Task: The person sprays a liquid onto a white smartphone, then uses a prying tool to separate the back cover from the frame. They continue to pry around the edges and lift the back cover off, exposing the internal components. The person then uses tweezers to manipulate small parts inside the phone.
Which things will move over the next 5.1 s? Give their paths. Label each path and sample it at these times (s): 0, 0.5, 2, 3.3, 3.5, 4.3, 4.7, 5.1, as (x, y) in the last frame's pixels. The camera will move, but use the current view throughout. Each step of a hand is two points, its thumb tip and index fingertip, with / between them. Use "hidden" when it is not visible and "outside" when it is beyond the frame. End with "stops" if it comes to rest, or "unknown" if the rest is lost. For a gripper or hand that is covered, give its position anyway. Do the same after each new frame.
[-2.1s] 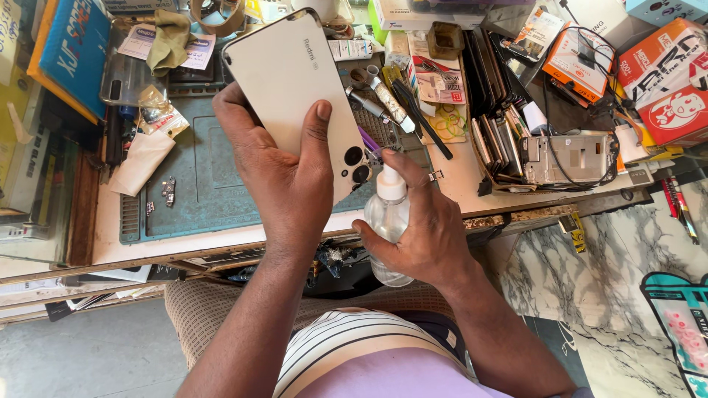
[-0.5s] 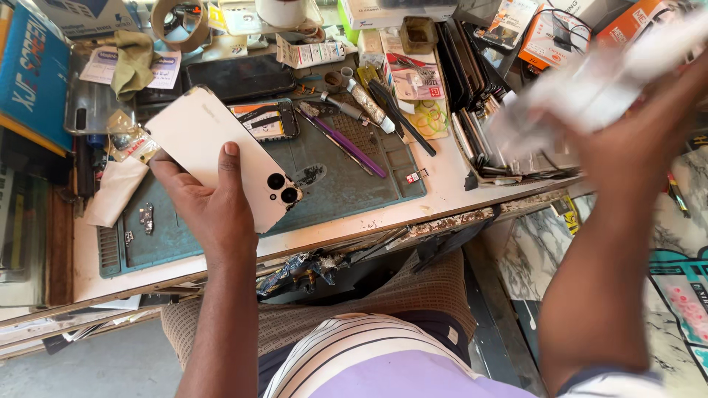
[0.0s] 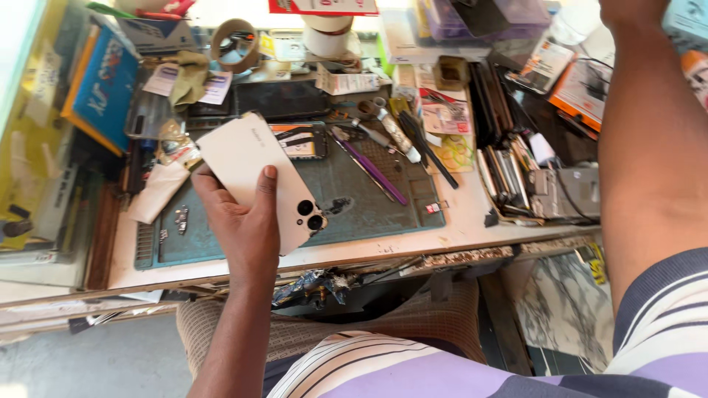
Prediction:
smartphone body: (261, 179) (269, 174) (276, 175) (250, 171) (244, 171) (280, 198) stops
white phone back cover: (258, 171) (266, 168) (276, 173) (247, 167) (242, 166) (284, 207) stops
small dark prying tool: hidden hidden (326, 214) (329, 212) (344, 202) (342, 203) (340, 212) (339, 217)
left hand: (267, 168)/(229, 158) (293, 164)/(233, 146) (300, 189)/(300, 159) (269, 165)/(266, 137) (256, 166)/(258, 135) (257, 206)/(238, 169) (263, 228)/(224, 191) (269, 231)/(227, 202)
right hand: (601, 26)/outside (516, 70)/(537, 21) (320, 221)/(321, 214) (316, 222)/(322, 217) (326, 202)/(328, 201) (332, 211)/(329, 203) (330, 222)/(330, 211) (324, 226)/(329, 217)

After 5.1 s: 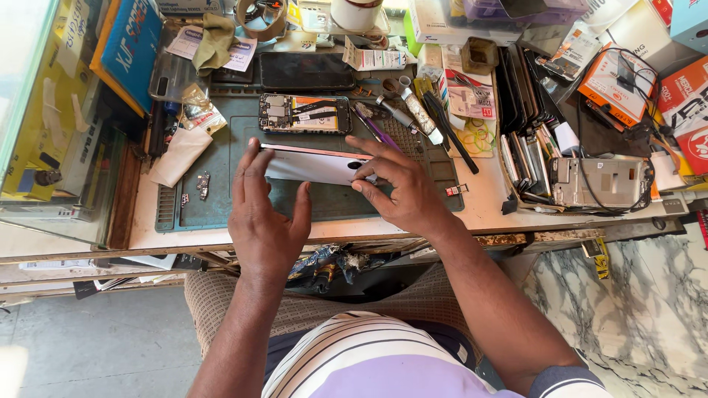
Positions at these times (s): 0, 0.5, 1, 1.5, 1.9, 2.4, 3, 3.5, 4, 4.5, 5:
smartphone body: (316, 156) (314, 152) (334, 158) (337, 160) (327, 159) (326, 159) (328, 159) (337, 158) (341, 157) stops
white phone back cover: (316, 167) (320, 177) (343, 179) (344, 184) (339, 186) (337, 187) (339, 186) (343, 178) (345, 178) (346, 182) (343, 191)
small dark prying tool: (370, 180) (371, 180) (420, 154) (397, 165) (386, 165) (378, 165) (386, 168) (391, 167) (396, 180) (404, 171) (395, 185)
left hand: (303, 186)/(269, 152) (315, 186)/(290, 160) (332, 188)/(328, 168) (329, 195)/(332, 173) (329, 200)/(336, 175) (328, 200)/(335, 179) (326, 196)/(333, 177) (330, 185)/(334, 172) (330, 185)/(335, 170) (331, 190)/(341, 170) (329, 201)/(345, 174)
right hand: (354, 188)/(360, 180) (354, 186)/(361, 178) (400, 155)/(400, 149) (384, 169)/(387, 160) (377, 169)/(381, 158) (379, 171)/(387, 160) (387, 174)/(390, 165) (390, 172)/(392, 164) (388, 183)/(389, 178) (397, 170)/(395, 161) (384, 189)/(385, 175)

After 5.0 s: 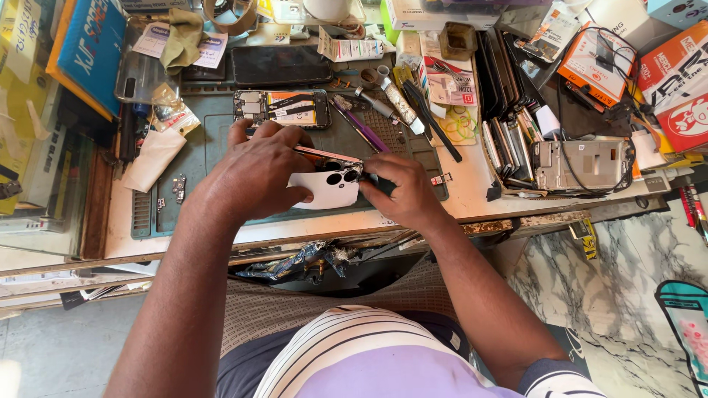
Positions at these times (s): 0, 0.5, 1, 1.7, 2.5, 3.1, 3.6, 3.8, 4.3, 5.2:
smartphone body: (319, 158) (317, 160) (311, 163) (299, 166) (424, 176) (335, 294) (308, 264) (312, 259) (316, 261) (309, 265)
white phone back cover: (319, 189) (316, 193) (321, 208) (265, 254) (299, 108) (284, 114) stops
small dark prying tool: (374, 180) (373, 180) (372, 180) (372, 182) (496, 207) (413, 256) (381, 188) (364, 182) (368, 202) hidden
left hand: (305, 201)/(320, 171) (303, 206)/(314, 179) (308, 219)/(312, 204) (258, 265)/(252, 261) (285, 120)/(298, 92) (300, 276)/(356, 273) (260, 248)/(341, 224) (255, 246)/(336, 215) (267, 248)/(340, 222) (257, 248)/(341, 245)
right hand: (363, 185)/(363, 170) (356, 182)/(363, 174) (354, 182)/(361, 175) (353, 185)/(364, 176) (475, 201)/(484, 196) (398, 268)/(395, 253) (371, 190)/(360, 172) (354, 183)/(343, 168) (341, 206)/(341, 190) (416, 162)/(413, 175)

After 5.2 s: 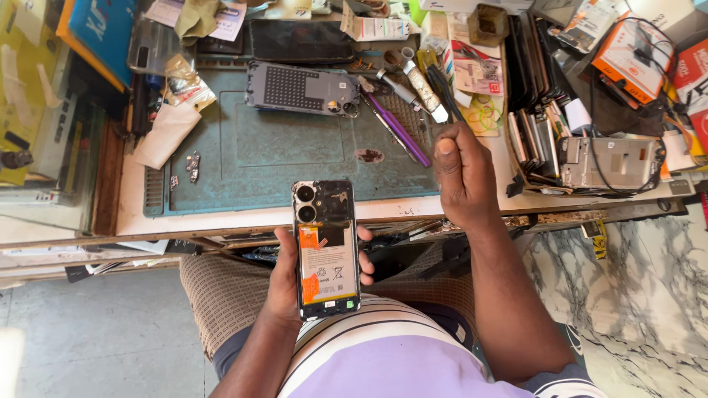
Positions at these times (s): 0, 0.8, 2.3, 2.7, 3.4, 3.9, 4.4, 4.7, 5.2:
smartphone body: (326, 249) (296, 208) (269, 158) (295, 160) (301, 164) (292, 161) (311, 159) (331, 162) (334, 160)
small dark prying tool: hidden hidden (430, 147) (385, 163) (378, 164) (417, 121) stops
left hand: (274, 229)/(359, 229) (233, 197)/(331, 182) (269, 165)/(274, 149) (241, 173)/(279, 134) (238, 181)/(292, 141) (251, 180)/(282, 137) (293, 176)/(306, 162) (307, 178)/(301, 162) (301, 184)/(275, 162)
right hand: (445, 146)/(439, 159) (382, 279)/(374, 271) (410, 149)/(417, 142) (378, 171)/(383, 149) (378, 177)/(366, 150) (416, 129)/(413, 111) (367, 204)/(375, 141) (366, 199)/(370, 135) (368, 195)/(373, 133)

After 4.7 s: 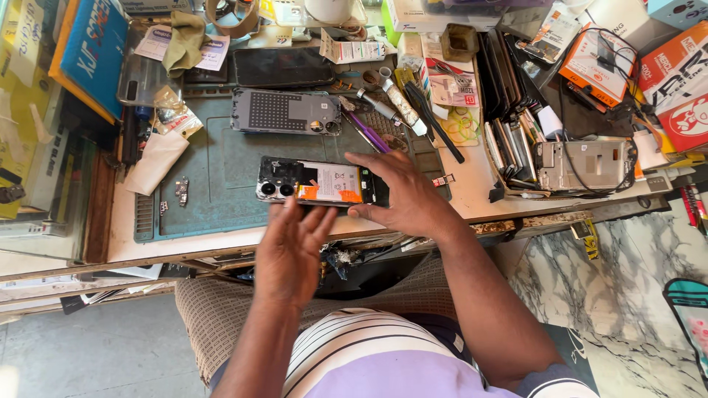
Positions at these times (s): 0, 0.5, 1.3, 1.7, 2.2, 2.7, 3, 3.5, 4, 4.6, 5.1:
smartphone body: (314, 182) (318, 180) (316, 182) (328, 190) stops
left hand: (290, 200)/(286, 184) (285, 205)/(262, 185) (263, 224)/(248, 202) (55, 268)/(64, 267) outside (178, 296)/(184, 293) (285, 301)/(284, 294) (322, 289)/(321, 278) (357, 306)/(347, 301) (353, 319)/(349, 297) (352, 308)/(342, 293)
right hand: (350, 216)/(350, 155) (352, 212)/(353, 153) (350, 213)/(356, 165) (347, 214)/(356, 169) (350, 217)/(358, 166) (350, 225)/(362, 180) (348, 227)/(363, 180) (346, 224)/(357, 178) (343, 229)/(357, 179) (417, 151)/(427, 140) (431, 140)/(434, 137)

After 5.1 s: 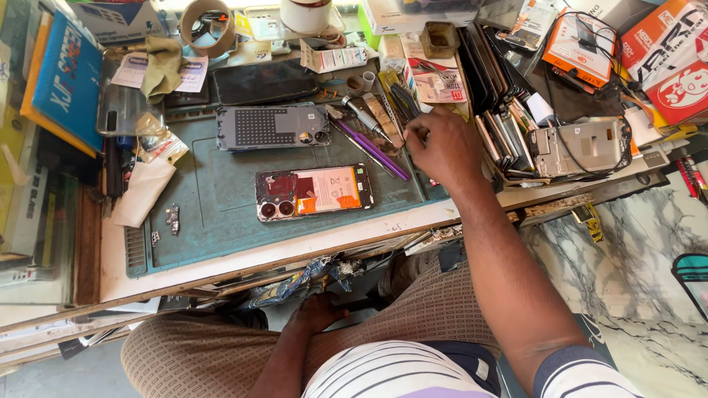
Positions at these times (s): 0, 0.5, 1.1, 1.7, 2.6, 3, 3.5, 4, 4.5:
white glue tube: hidden hidden hidden hidden (415, 215) (409, 218) (418, 218) (398, 254) (455, 242)
metal tweezers: hidden (423, 99) (397, 205) (386, 210) (382, 211) (373, 213) (384, 215) (373, 253) (409, 243)
left hand: (349, 313)/(338, 300) (352, 325)/(347, 302) (319, 222)/(295, 171) (315, 225)/(284, 172) (315, 226)/(282, 176) (316, 226)/(282, 176) (316, 226)/(285, 177) (364, 261)/(349, 259) (332, 227)/(319, 195)
right hand: (411, 136)/(413, 132) (443, 101)/(447, 104) (393, 207)/(387, 195) (390, 215)/(384, 203) (392, 215)/(383, 206) (385, 217)/(377, 211) (395, 222)/(390, 210) (387, 261)/(384, 246) (440, 221)/(432, 197)

